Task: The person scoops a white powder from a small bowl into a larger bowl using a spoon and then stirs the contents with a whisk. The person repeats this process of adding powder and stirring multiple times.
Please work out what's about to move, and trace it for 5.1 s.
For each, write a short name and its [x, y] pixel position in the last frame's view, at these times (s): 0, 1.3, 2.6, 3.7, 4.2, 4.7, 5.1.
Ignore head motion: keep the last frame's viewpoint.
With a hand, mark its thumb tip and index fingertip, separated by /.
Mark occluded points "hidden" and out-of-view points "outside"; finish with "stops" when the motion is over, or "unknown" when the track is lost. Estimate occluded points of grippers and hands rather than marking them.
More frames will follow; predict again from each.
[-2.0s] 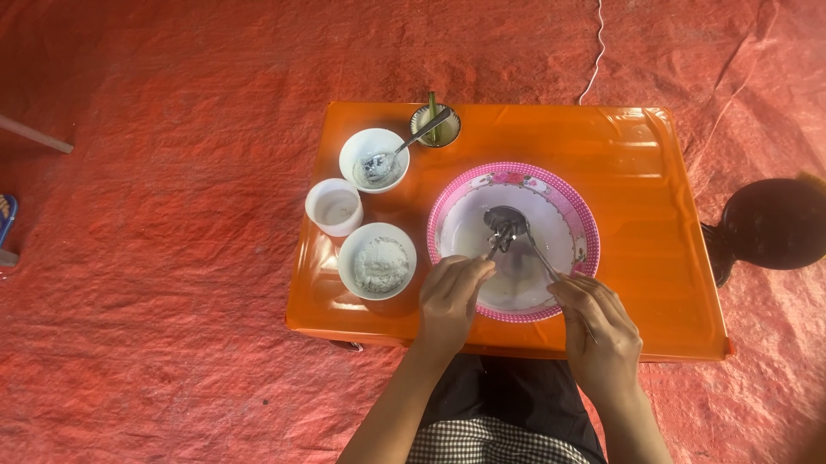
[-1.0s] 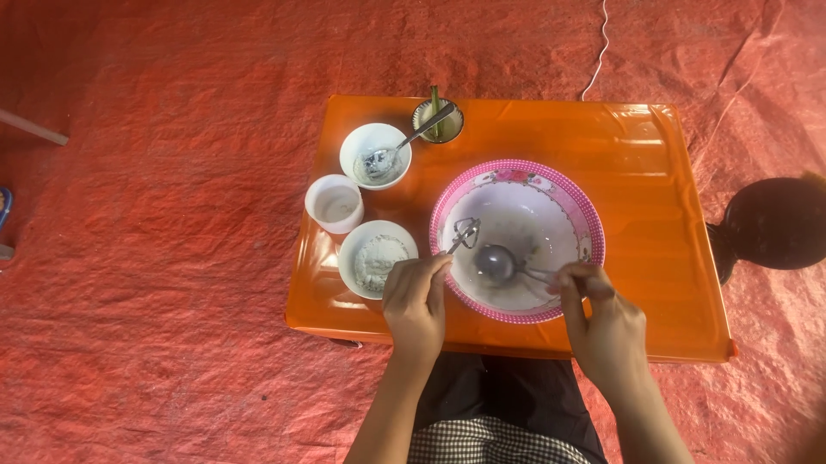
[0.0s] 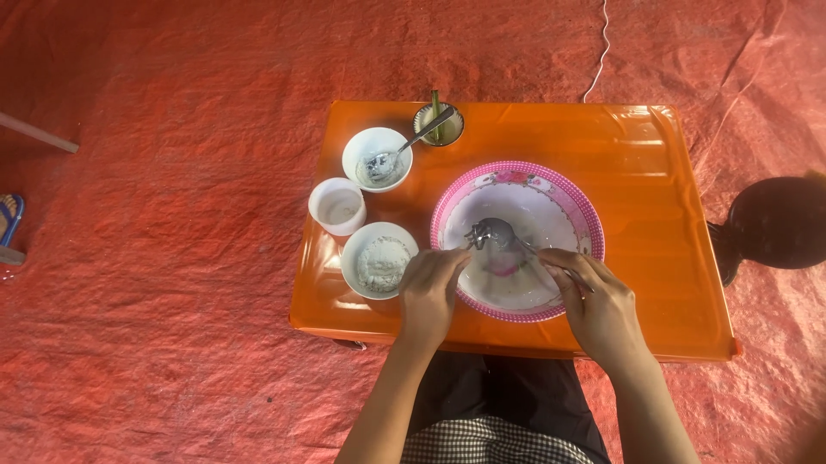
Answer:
small metal whisk: [474, 241] [479, 244] [450, 242] [489, 273] [482, 270] [483, 268] [490, 260]
metal ladle: [532, 253] [529, 255] [554, 258] [562, 269] [570, 262] [547, 262] [540, 262]
left hand: [466, 258]/[469, 256] [483, 269]/[484, 263] [440, 273]/[437, 265] [478, 294]/[478, 291] [468, 293]/[470, 290] [471, 296]/[473, 290] [480, 287]/[482, 283]
right hand: [554, 269]/[540, 265] [546, 275]/[533, 267] [589, 281]/[573, 275] [616, 261]/[609, 263] [618, 243]/[609, 252] [557, 284]/[549, 267] [569, 291]/[556, 277]

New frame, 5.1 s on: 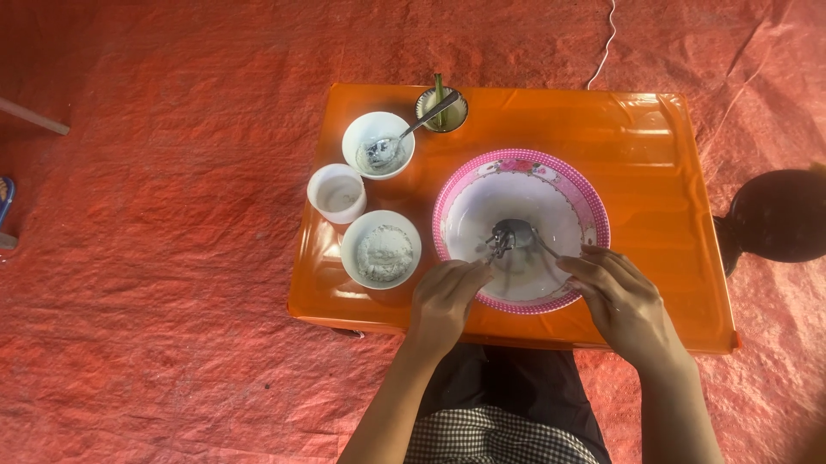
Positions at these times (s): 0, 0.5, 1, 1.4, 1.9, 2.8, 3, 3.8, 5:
small metal whisk: [497, 249] [505, 248] [500, 246] [499, 246] [509, 246] [505, 254] [500, 250] [468, 243] [481, 251]
metal ladle: [549, 251] [554, 251] [549, 256] [549, 258] [549, 259] [545, 259] [544, 257] [539, 232] [572, 244]
left hand: [485, 276]/[489, 272] [494, 278]/[499, 265] [488, 269]/[492, 259] [497, 275]/[498, 266] [492, 270]/[497, 263] [486, 278]/[493, 272] [488, 273]/[490, 268] [464, 265]/[468, 263] [472, 279]/[475, 274]
right hand: [577, 281]/[565, 267] [586, 282]/[575, 273] [584, 290]/[569, 279] [575, 292]/[562, 281] [576, 293]/[562, 282] [570, 291]/[561, 280] [572, 293]/[563, 282] [568, 252]/[555, 248] [620, 259]/[610, 257]

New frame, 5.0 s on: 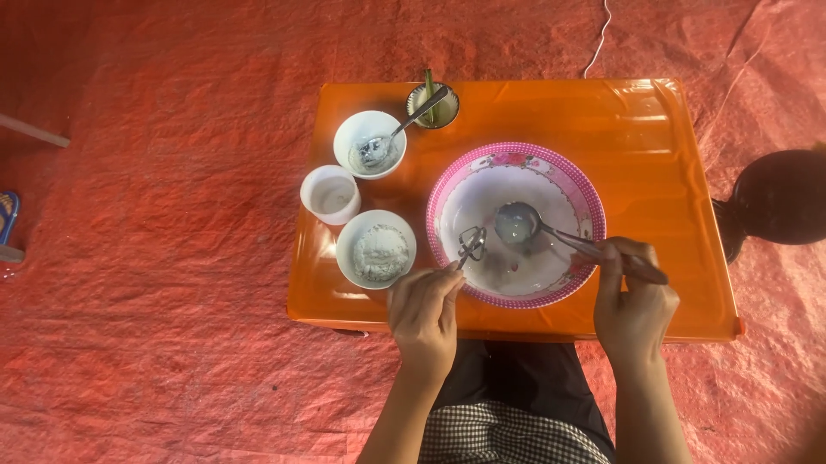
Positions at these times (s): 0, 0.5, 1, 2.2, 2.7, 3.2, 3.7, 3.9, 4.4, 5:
small metal whisk: [470, 249] [483, 243] [496, 242] [486, 236] [497, 242] [493, 241] [501, 236] [508, 246] [498, 239] [485, 249]
metal ladle: [563, 237] [537, 256] [537, 257] [535, 254] [535, 255] [533, 255] [549, 248] [552, 252] [556, 249] [567, 244]
left hand: [461, 277]/[464, 273] [472, 276]/[481, 274] [493, 279]/[496, 279] [472, 283]/[489, 274] [486, 287]/[498, 277] [476, 285]/[496, 278] [466, 287]/[495, 275] [478, 288]/[501, 279] [466, 278]/[485, 269] [462, 286]/[479, 270]
right hand: [611, 251]/[601, 249] [562, 292]/[552, 281] [557, 294]/[549, 289] [551, 297]/[542, 291] [555, 298]/[545, 292] [557, 302]/[547, 297] [589, 301]/[574, 291] [591, 302]/[575, 292] [602, 300]/[587, 289] [596, 284]/[581, 274]

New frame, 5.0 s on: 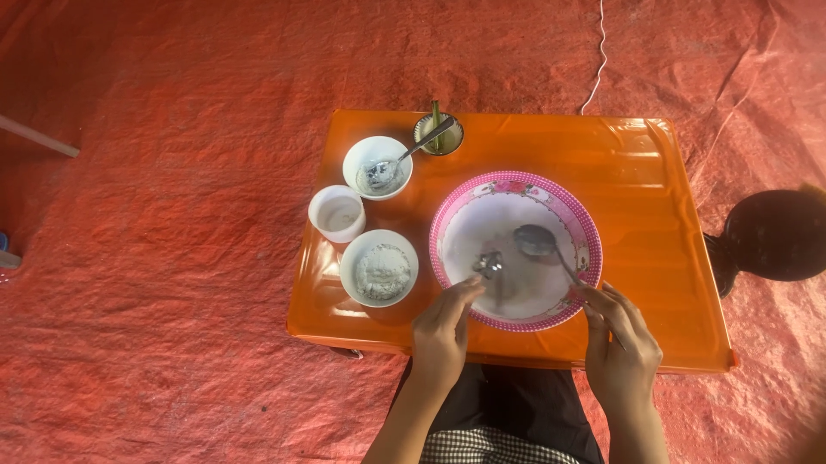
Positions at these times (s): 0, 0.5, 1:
small metal whisk: [487, 268] [455, 249] [475, 268]
metal ladle: [565, 267] [542, 253] [567, 271]
left hand: [463, 303]/[480, 288] [443, 284]/[453, 275] [464, 297]/[471, 285]
right hand: [593, 306]/[579, 296] [565, 268]/[555, 265] [609, 288]/[597, 288]

